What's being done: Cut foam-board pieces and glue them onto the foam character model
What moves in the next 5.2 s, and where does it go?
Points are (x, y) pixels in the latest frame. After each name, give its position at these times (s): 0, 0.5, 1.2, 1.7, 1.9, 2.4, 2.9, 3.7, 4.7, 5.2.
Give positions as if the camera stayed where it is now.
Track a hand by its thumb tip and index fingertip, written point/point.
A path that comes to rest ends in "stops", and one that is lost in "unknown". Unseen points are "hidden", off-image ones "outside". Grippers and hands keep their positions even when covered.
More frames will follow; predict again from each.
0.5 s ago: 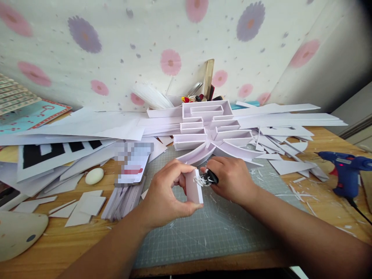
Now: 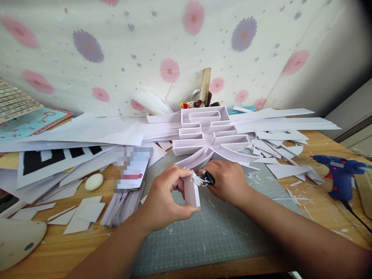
small white foam-board piece: (192, 191) (193, 191) (191, 192) (194, 196) (193, 194) (197, 196) (200, 204) (187, 185) (211, 170) (196, 183)
black utility knife: (208, 179) (211, 173) (208, 180) (211, 172) (221, 169) (252, 267) (235, 271) (206, 185) (226, 168) (212, 183)
left hand: (198, 207)/(195, 177) (198, 210)/(195, 179) (197, 211)/(195, 180) (198, 216)/(197, 185) (200, 215)/(198, 184) (207, 220)/(201, 180) (206, 219)/(206, 180) (202, 192)/(193, 191) (196, 189)/(202, 183) (207, 200)/(198, 171)
right hand: (203, 169)/(209, 177) (208, 170)/(211, 173) (206, 173)/(210, 178) (210, 171)/(211, 171) (214, 169)/(217, 171) (203, 203)/(202, 190) (201, 208)/(198, 192) (204, 180)/(205, 171) (215, 179)/(213, 172) (206, 193)/(196, 179)

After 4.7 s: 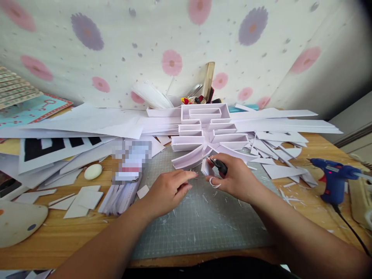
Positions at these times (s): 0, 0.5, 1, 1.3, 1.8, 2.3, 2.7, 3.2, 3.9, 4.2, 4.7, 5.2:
small white foam-board piece: (206, 167) (191, 179) (190, 180) (166, 159) (170, 166) (172, 166) (172, 167) (169, 166) (146, 156) (190, 189) (199, 200) (195, 211)
black utility knife: (220, 167) (205, 180) (207, 185) (221, 166) (216, 169) (213, 172) (205, 180) (189, 195) (202, 196) (202, 196) (193, 202) (181, 194)
white foam character model: (208, 136) (208, 136) (208, 136) (208, 136) (208, 136) (208, 136) (208, 136) (208, 136) (209, 135) (237, 137) (250, 200) (233, 201)
left hand: (190, 185)/(196, 179) (200, 195)/(194, 167) (197, 189)/(195, 172) (170, 160)/(167, 148) (174, 173)/(171, 163) (175, 172)/(172, 165) (175, 172)/(172, 166) (172, 171)/(171, 164) (145, 154)/(145, 143) (192, 196)/(197, 173) (202, 210)/(202, 201) (195, 223)/(196, 205)
right hand: (210, 177)/(208, 169) (199, 190)/(190, 175) (201, 190)/(196, 177) (210, 171)/(208, 170) (208, 171)/(206, 172) (204, 174)/(204, 175) (202, 186)/(197, 182) (202, 180)/(196, 173) (230, 150)/(228, 150) (286, 154)/(282, 153) (309, 217)/(301, 215) (284, 220)/(277, 213)

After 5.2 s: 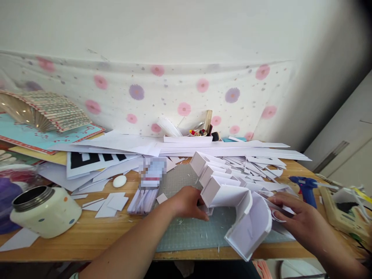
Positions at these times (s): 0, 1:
small white foam-board piece: (206, 210) (184, 207)
black utility knife: (195, 194) (179, 184)
white foam character model: (234, 195) (222, 183)
left hand: (207, 219)/(207, 206) (185, 207)/(186, 195)
right hand: (269, 208)/(265, 206) (239, 201)/(237, 193)

